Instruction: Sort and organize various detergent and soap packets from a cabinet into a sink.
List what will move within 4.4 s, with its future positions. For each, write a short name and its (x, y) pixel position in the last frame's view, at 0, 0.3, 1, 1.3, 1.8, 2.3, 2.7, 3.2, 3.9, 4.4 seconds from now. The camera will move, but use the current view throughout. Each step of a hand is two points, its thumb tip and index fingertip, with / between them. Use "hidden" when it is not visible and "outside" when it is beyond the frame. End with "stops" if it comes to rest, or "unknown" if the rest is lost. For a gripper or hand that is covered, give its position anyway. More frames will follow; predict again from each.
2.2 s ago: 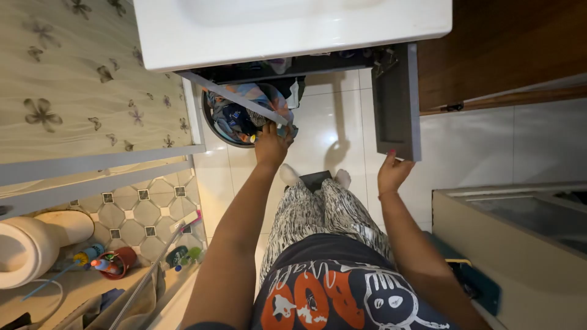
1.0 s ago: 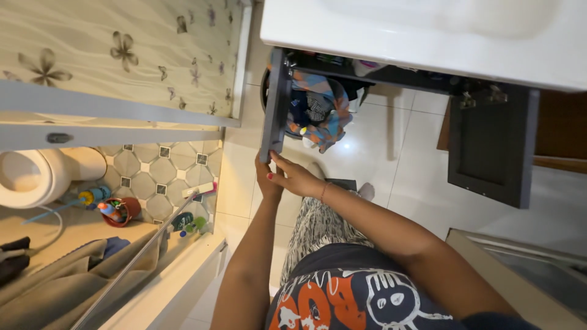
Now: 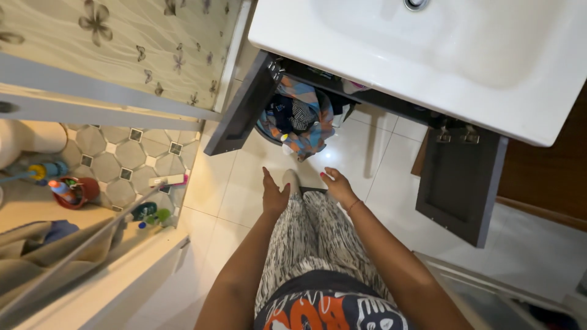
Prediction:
round basket of laundry: (295, 114) (295, 114) (295, 114) (298, 110) (306, 120) (323, 144) (330, 127) stops
white Vanish pouch: (354, 87) (354, 87) (354, 87) (354, 87) (354, 87) (351, 102) (348, 114) (345, 128) (367, 118) (429, 59)
left hand: (290, 184)/(262, 167) (303, 186)/(278, 168) (314, 164)/(296, 148) (310, 170)/(293, 156) (316, 181)/(299, 164) (328, 173)/(313, 155) (338, 165)/(324, 146) (336, 161)/(316, 140) (378, 145)/(379, 139) (402, 111)/(409, 106)
right hand: (322, 174)/(326, 168) (331, 176)/(334, 171) (325, 138)/(322, 143) (329, 131)/(321, 135) (347, 139)/(338, 141) (373, 163)/(386, 165) (359, 99)/(368, 86) (358, 134)/(358, 132) (402, 160)/(391, 155) (452, 103)/(445, 79)

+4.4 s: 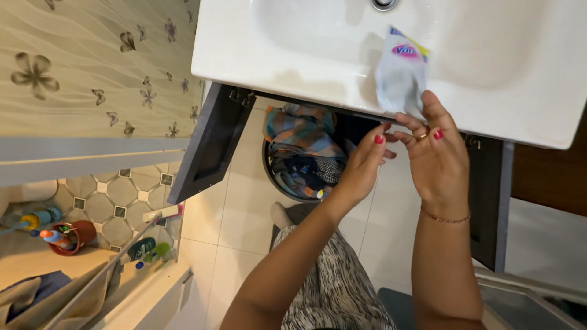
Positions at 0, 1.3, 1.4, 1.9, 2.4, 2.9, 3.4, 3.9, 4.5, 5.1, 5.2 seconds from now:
white Vanish pouch: (402, 73) (355, 34) stops
green and cream refill pouch: hidden (357, 151) (349, 167) (407, 120) (406, 47) stops
blue and lime soap pouch: hidden hidden hidden hidden hidden hidden (322, 126) (406, 112) (356, 49) stops
left hand: (380, 137)/(389, 125) (321, 177)/(319, 176) (310, 181)/(317, 189) (311, 164)/(321, 142) (335, 153)/(349, 133) (300, 165)/(308, 157) (299, 168)/(305, 162) (307, 176)/(314, 172) (304, 177)/(309, 173) (300, 167)/(304, 165) (299, 169)/(303, 166)
right hand: (436, 128)/(425, 95) (361, 169)/(358, 160) (354, 191)/(349, 179) (433, 198)/(402, 160) (479, 109)/(471, 72) (309, 119)/(315, 112) (332, 134)/(332, 121) (424, 158)/(429, 121) (332, 162)/(330, 149) (339, 108)/(341, 103) (341, 117)/(343, 113)

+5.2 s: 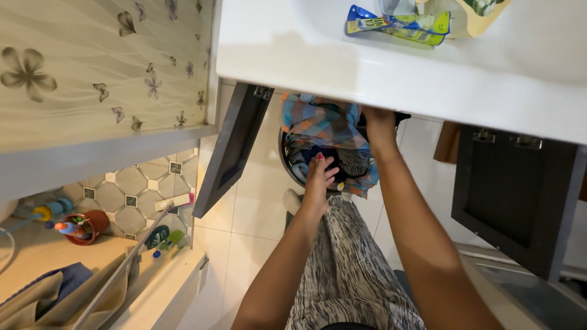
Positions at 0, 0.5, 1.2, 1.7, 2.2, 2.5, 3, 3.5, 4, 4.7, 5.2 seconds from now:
purple spray bottle: hidden hidden hidden hidden hidden hidden (432, 148) outside (533, 31) hidden hidden
left hand: (320, 157)/(321, 153) (311, 165)/(319, 160) (341, 169)/(347, 165) (373, 157)/(383, 157) (369, 159)/(374, 159) (365, 165)/(370, 162) (361, 169)/(360, 168) (360, 164)/(366, 160) (352, 170)/(357, 167) (337, 160)/(344, 153) (347, 157)/(351, 150)
right hand: (365, 99)/(366, 94) (436, 193)/(424, 172) (426, 157)/(422, 142) (438, 116)/(447, 105) (433, 110)/(442, 98) (432, 117)/(440, 109) (431, 172)/(438, 153) outside (541, 60)/(548, 35) (366, 166)/(369, 148) (387, 97)/(397, 89)

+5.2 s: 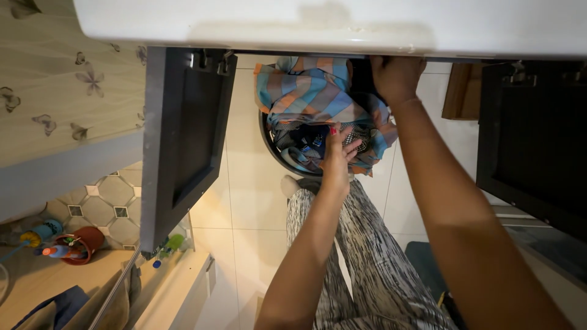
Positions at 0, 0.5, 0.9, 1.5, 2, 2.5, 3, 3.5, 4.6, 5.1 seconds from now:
Pepsodent toothpaste box: hidden hidden hidden hidden hidden hidden (373, 113) (383, 151) hidden hidden
left hand: (334, 132)/(339, 123) (334, 138)/(340, 131) (315, 141)/(332, 131) (338, 144)/(360, 133) (329, 146)/(348, 137) (328, 143)/(347, 132) (360, 122)/(365, 116) (382, 176)/(369, 143) (340, 146)/(339, 129) (347, 142)/(348, 133)
right hand: (374, 52)/(385, 41) (373, 63)/(392, 45) (370, 164)/(378, 132) (538, 116)/outside (387, 78)/(405, 52) (388, 40)/(391, 28) (381, 169)/(383, 145) (393, 229)/(383, 207) (382, 79)/(382, 65) (404, 49)/(400, 43)

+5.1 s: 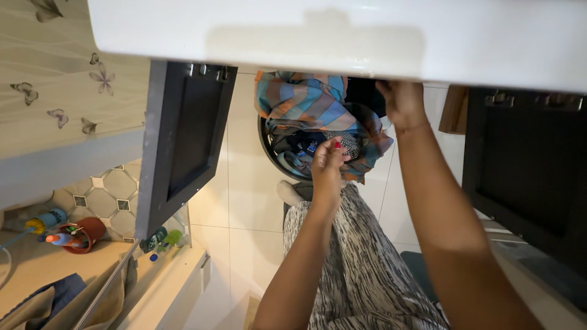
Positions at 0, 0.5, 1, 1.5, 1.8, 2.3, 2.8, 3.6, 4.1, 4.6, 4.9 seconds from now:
pink and white detergent sachet: hidden (358, 146) (455, 5) hidden hidden hidden hidden hidden hidden hidden hidden
left hand: (339, 146)/(341, 138) (314, 147)/(334, 143) (321, 151)/(334, 147) (318, 156)/(330, 150) (316, 158)/(325, 151) (312, 154)/(326, 150) (319, 157)/(327, 153) (327, 159)/(334, 155) (325, 156)/(333, 152) (327, 162)/(332, 155) (322, 162)/(328, 156)
right hand: (398, 61)/(394, 54) (383, 170)/(372, 150) (477, 103)/(503, 13) (372, 98)/(370, 81) (398, 50)/(388, 44) (372, 161)/(363, 136) unknown

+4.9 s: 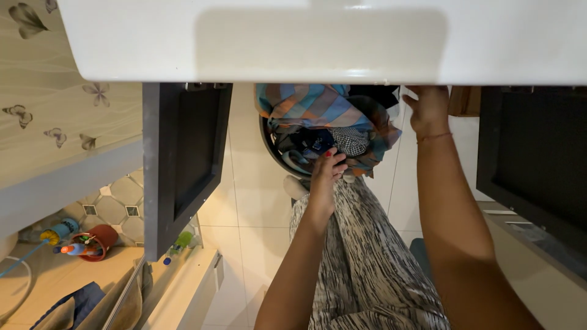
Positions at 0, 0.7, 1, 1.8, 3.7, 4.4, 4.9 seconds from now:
pink and white Klin sachet: hidden (382, 79) (355, 116) (326, 167) hidden hidden hidden
left hand: (329, 155)/(335, 148) (329, 155)/(336, 149) (322, 152)/(341, 146) (307, 172)/(317, 157) outside (285, 162)/(324, 145) (300, 151)/(329, 142)
right hand: (420, 74)/(418, 69) (407, 84)/(403, 75) (378, 145)/(368, 132) (529, 142)/(530, 139) (378, 76)/(375, 62) (381, 97)/(373, 72) (521, 166)/(524, 146)

